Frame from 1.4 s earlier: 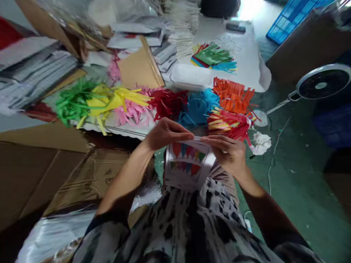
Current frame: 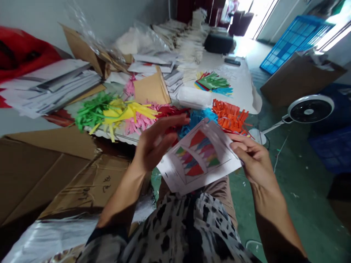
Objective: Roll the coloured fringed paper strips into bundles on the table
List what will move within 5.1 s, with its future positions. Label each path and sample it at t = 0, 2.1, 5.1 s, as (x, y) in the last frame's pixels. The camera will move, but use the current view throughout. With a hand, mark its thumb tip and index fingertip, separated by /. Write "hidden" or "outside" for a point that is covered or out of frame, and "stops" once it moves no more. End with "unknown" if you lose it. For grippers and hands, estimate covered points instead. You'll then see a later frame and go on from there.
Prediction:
white packaging sleeve with colourful tassel print: (199, 157) (193, 144) (199, 147)
left hand: (177, 138)/(185, 122) (133, 119)/(146, 89) (146, 117)/(148, 115)
right hand: (229, 144)/(225, 135) (218, 162)/(221, 148) (218, 154)/(213, 150)

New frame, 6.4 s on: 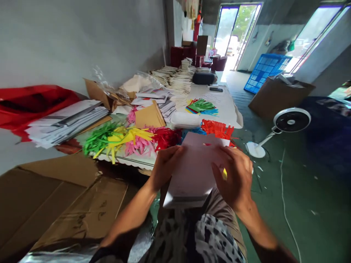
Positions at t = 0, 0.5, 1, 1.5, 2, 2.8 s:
white packaging sleeve with colourful tassel print: (193, 169) (204, 170) (202, 166) (198, 165) (200, 168) (207, 188)
left hand: (186, 147)/(183, 160) (214, 160)/(214, 149) (213, 158)/(211, 149) (207, 156)/(205, 147) (206, 156)/(207, 143) (205, 162)/(203, 152)
right hand: (215, 164)/(217, 150) (231, 160)/(232, 160) (222, 157)/(229, 159) (231, 156)/(227, 142) (218, 153)/(221, 156) (210, 154)/(204, 147)

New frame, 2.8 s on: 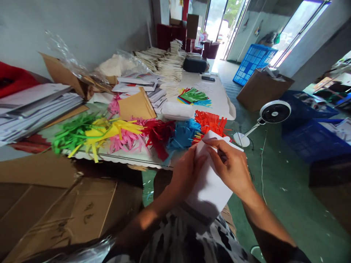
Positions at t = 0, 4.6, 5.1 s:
white packaging sleeve with colourful tassel print: (207, 183) hidden (195, 156)
left hand: (203, 156)/(201, 145) (170, 140)/(156, 130) (175, 142)/(175, 138)

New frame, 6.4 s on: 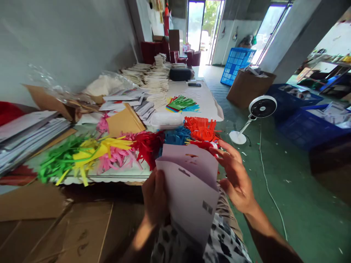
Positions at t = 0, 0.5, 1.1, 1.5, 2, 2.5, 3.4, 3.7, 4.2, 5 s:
white packaging sleeve with colourful tassel print: (189, 194) (189, 191) (188, 186) (181, 182) (178, 180) (182, 182) (193, 194) (196, 189) (199, 190) (201, 191)
left hand: (161, 167)/(164, 183) (162, 170)/(160, 188) (163, 169)/(161, 189) (158, 159)/(160, 175) (152, 166)/(158, 177) (159, 168)/(165, 178) (167, 179)/(164, 180) (172, 179)/(167, 178) (176, 174)/(174, 181) (178, 173)/(171, 172)
right hand: (220, 181)/(221, 155) (215, 201)/(209, 171) (208, 166)/(208, 162) (197, 154)/(203, 138) (189, 157)/(189, 159) (192, 163)/(197, 152) (209, 169)/(211, 166) (215, 171)/(218, 167) (220, 170)/(222, 168) (220, 169)/(222, 170)

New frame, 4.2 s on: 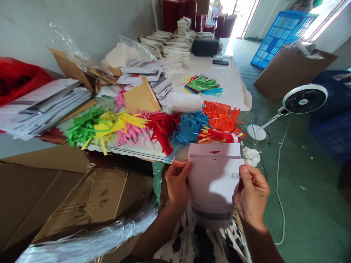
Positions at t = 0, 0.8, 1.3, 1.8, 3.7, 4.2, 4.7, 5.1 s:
white packaging sleeve with colourful tassel print: (214, 184) (215, 185) (213, 191) (209, 198) (210, 195) (207, 201) stops
left hand: (191, 163)/(186, 169) (193, 162)/(184, 159) (200, 163)/(194, 158) (195, 166)/(194, 158) unknown
right hand: (242, 168)/(244, 166) (243, 168)/(244, 168) (236, 171)/(232, 162) (233, 171)/(228, 167) (243, 222)/(236, 205) (248, 233)/(239, 230) (235, 225)/(231, 229) (245, 243)/(246, 245)

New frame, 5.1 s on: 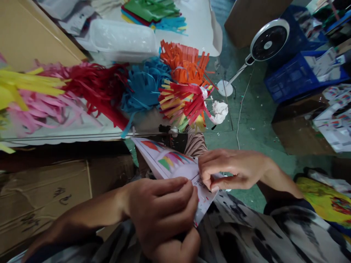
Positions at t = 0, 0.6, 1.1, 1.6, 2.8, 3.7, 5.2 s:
white packaging sleeve with colourful tassel print: (175, 172) (194, 165) (177, 161) (161, 161) (180, 160) (179, 161) (173, 160)
left hand: (182, 219)/(206, 226) (188, 160)/(173, 159) (179, 127)/(175, 135) (153, 110)/(158, 111) (178, 137)/(182, 131) (171, 138)/(169, 123) (167, 140)/(158, 129)
right hand: (212, 194)/(213, 195) (217, 133)/(206, 125) (200, 149)/(201, 149) (186, 131)/(182, 125) (182, 135)/(182, 130) (181, 133)/(184, 131) (180, 138)/(172, 123)

